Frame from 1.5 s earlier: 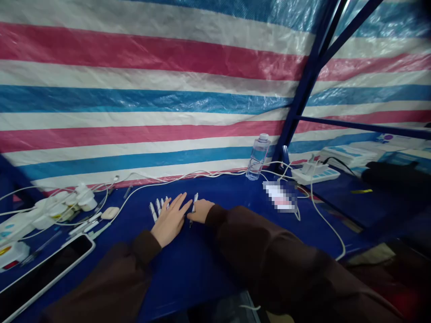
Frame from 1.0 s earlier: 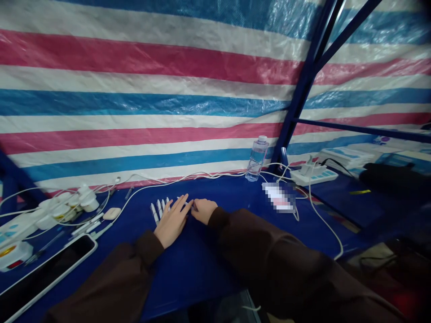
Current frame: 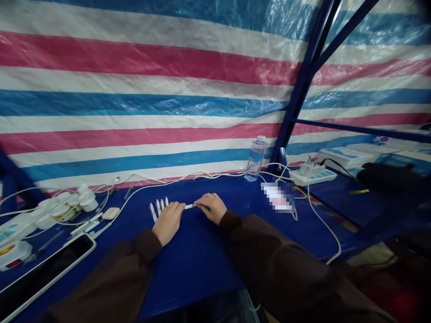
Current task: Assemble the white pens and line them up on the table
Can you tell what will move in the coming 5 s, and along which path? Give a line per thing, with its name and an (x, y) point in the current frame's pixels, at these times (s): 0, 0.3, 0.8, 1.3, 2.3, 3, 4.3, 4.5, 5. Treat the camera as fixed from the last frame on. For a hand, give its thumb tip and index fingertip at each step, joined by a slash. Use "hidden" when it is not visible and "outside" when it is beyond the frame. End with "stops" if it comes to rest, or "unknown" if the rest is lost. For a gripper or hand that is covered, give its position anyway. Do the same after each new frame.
white pen with grey grip: (189, 206) (189, 206) (188, 204) (189, 205) (189, 205) (186, 202) (173, 196) (173, 196) (179, 197)
left hand: (181, 210)/(187, 207) (183, 209)/(188, 206) (181, 208)/(186, 204) (181, 208)/(186, 204) (184, 209)/(187, 207) (182, 205)/(184, 203) (175, 199)/(173, 195) (175, 199)/(174, 196) (176, 200)/(177, 199)
right hand: (199, 206)/(194, 205) (198, 202)/(199, 203) (198, 201)/(200, 190) (197, 206)/(199, 191) (205, 200)/(197, 198) (212, 198)/(208, 198) (206, 195)/(209, 191) (205, 197)/(208, 192) (205, 201)/(207, 195)

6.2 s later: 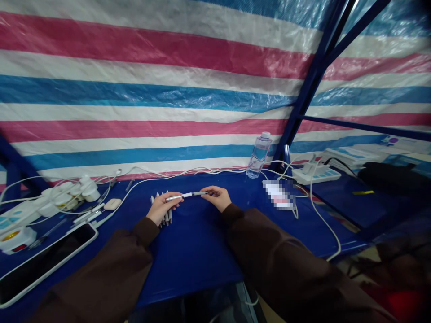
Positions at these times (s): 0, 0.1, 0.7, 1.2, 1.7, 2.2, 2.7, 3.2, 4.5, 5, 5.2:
right hand: (201, 196)/(202, 191) (201, 196)/(201, 191) (204, 188)/(205, 202) (205, 189)/(209, 198) (206, 190)/(208, 195) (205, 188)/(209, 199) (205, 188)/(211, 201) (204, 192)/(209, 200) (199, 199)/(202, 205) stops

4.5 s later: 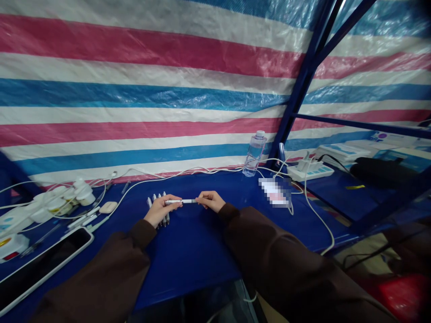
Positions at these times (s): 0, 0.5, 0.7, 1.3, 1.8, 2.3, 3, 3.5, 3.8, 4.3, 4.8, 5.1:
white pen with grey grip: (185, 201) (184, 199) (184, 200) (174, 200) (174, 200) (172, 200) (174, 200) (177, 203) (182, 204) (187, 204) (200, 201) (200, 201)
left hand: (181, 203)/(182, 200) (180, 201)/(181, 200) (180, 200)/(181, 200) (167, 191)/(163, 184) (166, 190)/(164, 187) (165, 190)/(162, 185) (166, 190)/(164, 186) (173, 192)/(161, 182) (177, 195)/(166, 183) (175, 195)/(168, 182) (168, 200)/(166, 197) (169, 202)/(165, 199)
right hand: (195, 199)/(199, 205) (194, 200)/(197, 201) (194, 201)/(197, 204) (198, 191)/(195, 203) (200, 188)/(196, 201) (199, 189)/(196, 201) (199, 190)/(197, 201) (195, 196)/(195, 205) (190, 207)/(195, 214) (192, 213)/(199, 216) (199, 205)/(205, 210) (199, 206)/(205, 211)

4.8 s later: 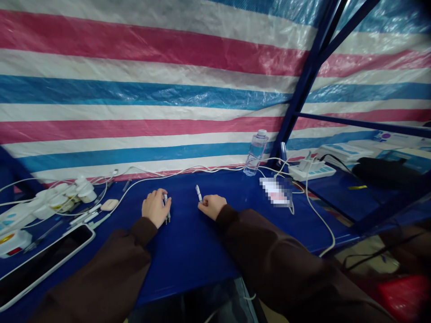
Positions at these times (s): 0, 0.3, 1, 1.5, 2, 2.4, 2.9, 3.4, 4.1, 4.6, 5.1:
white pen with grey grip: (167, 206) (167, 206) (167, 205) (167, 204) (168, 191) (157, 198) (170, 207) (176, 200) (180, 200) stops
left hand: (169, 198)/(167, 195) (170, 200)/(166, 197) (169, 201)/(165, 196) (172, 203)/(166, 207) (177, 194)/(174, 197) (177, 196)/(175, 195) (184, 204)/(189, 201) (184, 201)/(186, 198) stops
right hand: (200, 204)/(206, 209) (199, 205)/(206, 210) (197, 205)/(206, 210) (197, 204)/(206, 209) (198, 202)/(207, 209) (200, 195)/(203, 199) (200, 198)/(190, 194) (201, 196)/(194, 192) (201, 198)/(198, 196) (199, 197)/(196, 196) (198, 199)/(197, 195)

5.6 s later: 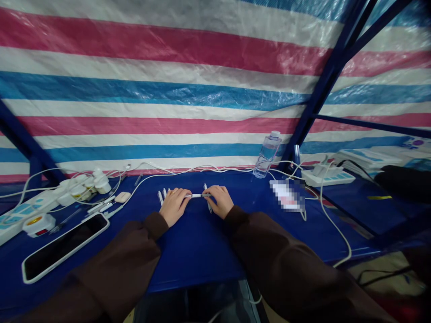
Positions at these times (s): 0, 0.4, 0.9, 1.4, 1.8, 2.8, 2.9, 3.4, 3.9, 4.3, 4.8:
white pen with grey grip: (195, 196) (195, 195) (196, 196) (190, 191) (179, 188) (177, 190) (177, 188) (181, 187) (184, 190) (185, 190) (192, 195)
left hand: (190, 198)/(192, 197) (190, 197)/(192, 196) (191, 197)/(192, 198) (187, 192)/(188, 192) (181, 186)/(179, 186) (179, 186)/(177, 185) (178, 186)/(176, 184) (183, 190)/(181, 185) (181, 191)/(183, 189) (181, 192)/(184, 190) (184, 196)/(188, 194)
right hand: (206, 197)/(203, 195) (206, 196)/(201, 192) (211, 193)/(207, 195) (220, 192)/(218, 191) (215, 187)/(218, 186) (218, 183)/(218, 186) (217, 184)/(220, 186) (216, 188)/(221, 187) (215, 189)/(219, 189) (214, 190)/(216, 189) (206, 196)/(206, 193)

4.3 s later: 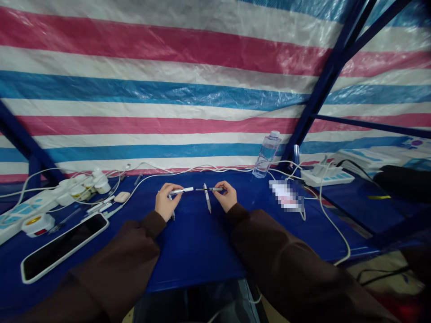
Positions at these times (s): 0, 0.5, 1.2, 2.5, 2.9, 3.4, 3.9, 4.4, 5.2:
white pen with grey grip: (185, 190) (192, 195) (194, 197) (194, 199) (193, 196) (194, 196) (193, 196) (193, 197) (189, 194)
left hand: (181, 192)/(183, 190) (184, 195)/(188, 194) (188, 199)/(188, 200) (193, 201)/(189, 202) (191, 198)/(187, 199) (191, 200)/(188, 200) (191, 199)/(188, 199) (191, 199)/(188, 200) (189, 195)/(187, 192)
right hand: (214, 190)/(216, 189) (205, 196)/(206, 193) (204, 198)/(204, 195) (207, 191)/(208, 203) (213, 187)/(214, 193) (212, 185)/(216, 201) (212, 186)/(214, 198) (211, 188)/(213, 197) (209, 187)/(217, 202)

